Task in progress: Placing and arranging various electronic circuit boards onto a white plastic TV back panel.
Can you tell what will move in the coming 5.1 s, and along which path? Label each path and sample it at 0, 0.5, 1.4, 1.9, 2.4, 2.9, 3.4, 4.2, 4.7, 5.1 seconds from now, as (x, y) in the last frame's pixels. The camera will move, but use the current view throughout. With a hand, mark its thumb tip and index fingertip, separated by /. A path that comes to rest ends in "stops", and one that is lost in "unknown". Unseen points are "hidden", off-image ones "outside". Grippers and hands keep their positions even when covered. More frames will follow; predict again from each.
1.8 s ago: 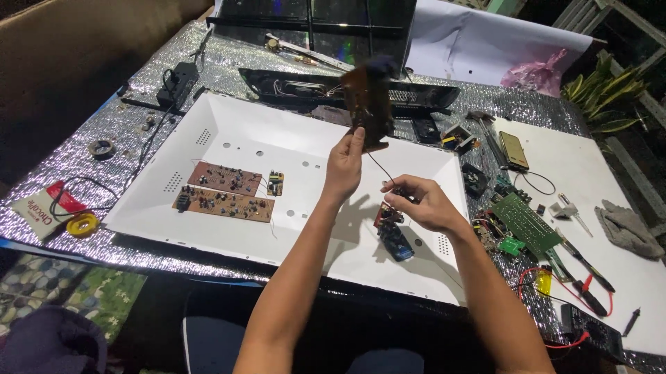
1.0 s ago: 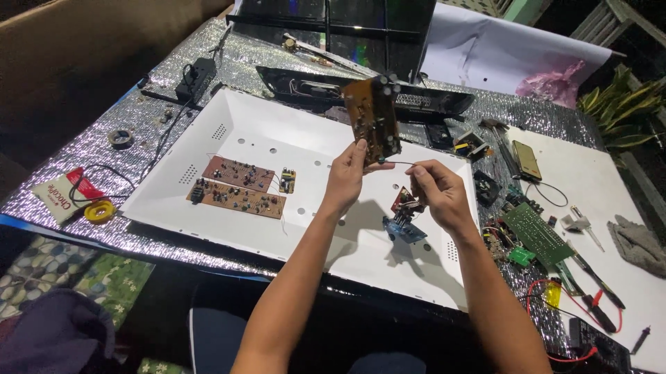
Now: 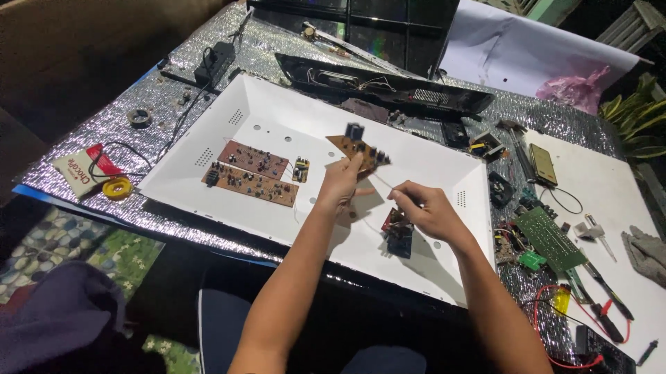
brown circuit board with large capacitors: (358, 151) (345, 157) (334, 188) (363, 181) (397, 188) (404, 181) (415, 197) (432, 230) stops
small red circuit board with black heatsink: (393, 224) (377, 223) stops
left hand: (362, 161)/(355, 165) (351, 171)/(341, 176) (344, 259)/(351, 256) (262, 346)/(255, 336) (252, 323)/(257, 336) (249, 320)/(253, 328) stops
right hand: (396, 192)/(388, 198) (381, 187)/(390, 169) (353, 187)/(348, 176) (372, 187)/(382, 191) (409, 178)/(412, 192) (422, 182)/(424, 176) (428, 203)/(439, 210) (424, 214)/(429, 204) (431, 217)/(441, 215) (446, 210)/(444, 198)

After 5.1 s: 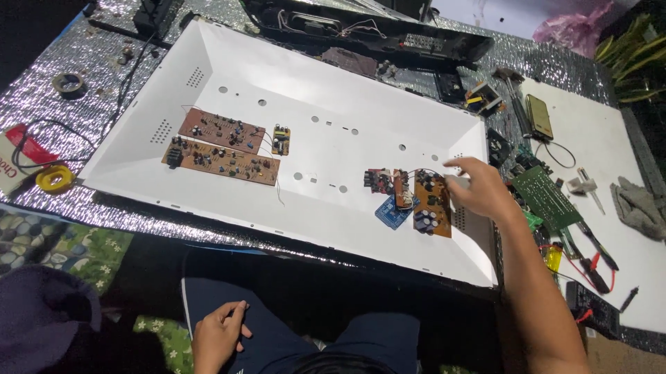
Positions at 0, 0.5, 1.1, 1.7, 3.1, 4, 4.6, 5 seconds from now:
small blue circuit board: (392, 213) (392, 213) (390, 210) (392, 185) (393, 179) (393, 179) (386, 167) (386, 166)
small red circuit board with black heatsink: (379, 181) (379, 181) (379, 171) (402, 140) (432, 145) (432, 148) (438, 144) hidden
narrow brown circuit board: (403, 189) (403, 189) (407, 176) (412, 163) stops
right hand: (446, 178)/(443, 164) (432, 183)/(432, 177) (398, 189)/(391, 166) (405, 155)/(415, 141) (422, 144)/(446, 163) (419, 155)/(418, 134) (373, 164)/(395, 162) (388, 145)/(383, 130)

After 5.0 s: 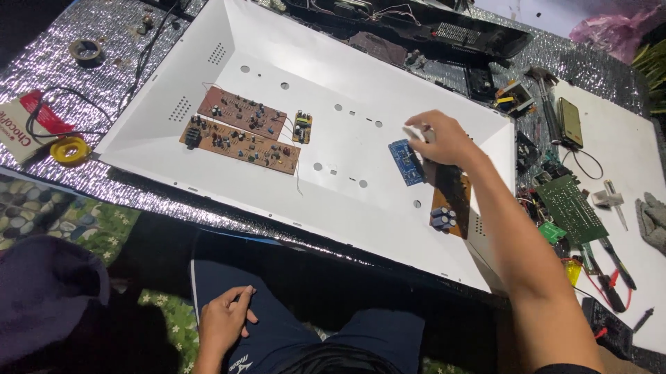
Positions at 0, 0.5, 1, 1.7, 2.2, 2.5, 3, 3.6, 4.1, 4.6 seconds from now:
small blue circuit board: (406, 162) (410, 156) (416, 139) (421, 130) stops
small red circuit board with black heatsink: hidden hidden hidden (457, 144) (456, 148) (455, 145) (448, 139) (455, 144) (454, 149) (443, 142)
right hand: (411, 140)/(406, 124) (404, 149)/(417, 140) (427, 130)/(453, 144) (457, 152)/(450, 132) (449, 162)/(446, 142) (442, 152)/(439, 137) (429, 146)/(429, 132) (454, 149)/(451, 139) (442, 158)/(438, 144) (429, 144)/(423, 134)

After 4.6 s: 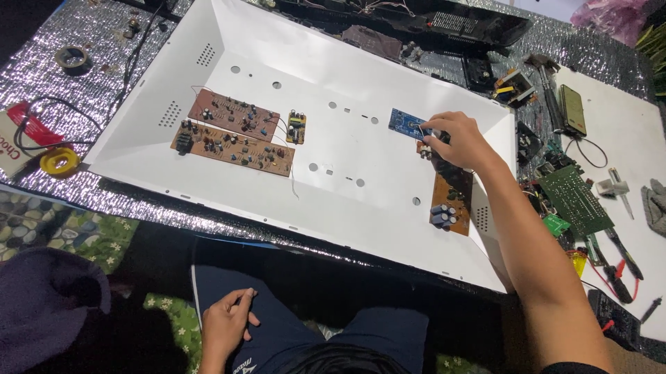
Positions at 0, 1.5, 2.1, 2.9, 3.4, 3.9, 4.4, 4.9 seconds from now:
small red circuit board with black heatsink: (440, 136) (449, 135) (450, 134) (450, 129) (448, 127) (450, 128) (450, 129) (436, 120)
right hand: (426, 138)/(420, 128) (455, 148)/(452, 132) (451, 149)/(452, 129) (458, 134)/(455, 129) (455, 134)/(451, 122) (436, 155)/(440, 148) (435, 133)/(432, 127) (419, 128)/(421, 114)

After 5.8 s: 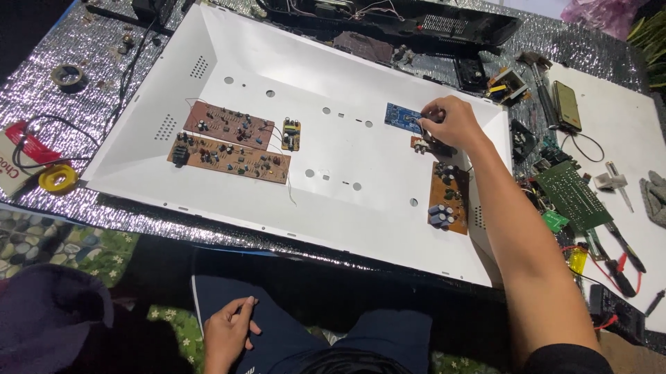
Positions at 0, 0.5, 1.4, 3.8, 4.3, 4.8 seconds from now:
small red circuit board with black heatsink: (435, 115) (444, 130) stops
black square cooling fan: (522, 140) (522, 140) (522, 140) (548, 108) outside outside
right hand: (420, 120)/(422, 116) (457, 128)/(456, 116) (454, 133)/(456, 124) (533, 118)/(558, 100) (556, 22)/outside outside

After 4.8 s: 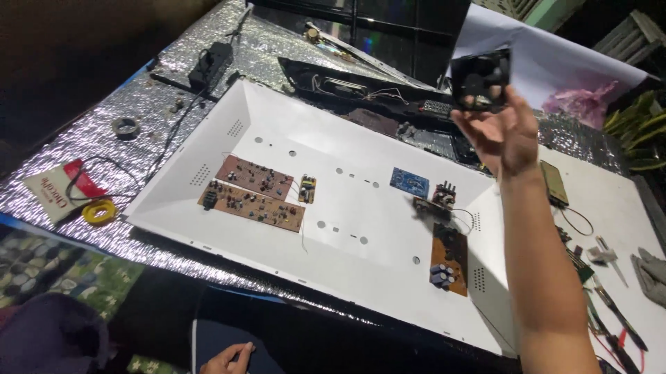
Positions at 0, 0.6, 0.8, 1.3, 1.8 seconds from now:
black square cooling fan: (481, 81) (268, 131) (257, 137) stops
left hand: (250, 343)/(258, 351) (245, 349)/(254, 353) (241, 350)/(251, 354) (238, 349)/(248, 352) (236, 350)/(244, 351)
right hand: (504, 88)/(484, 79) (272, 141)/(279, 127) (259, 148)/(268, 132) (258, 153)/(266, 128) (260, 158)/(270, 124)

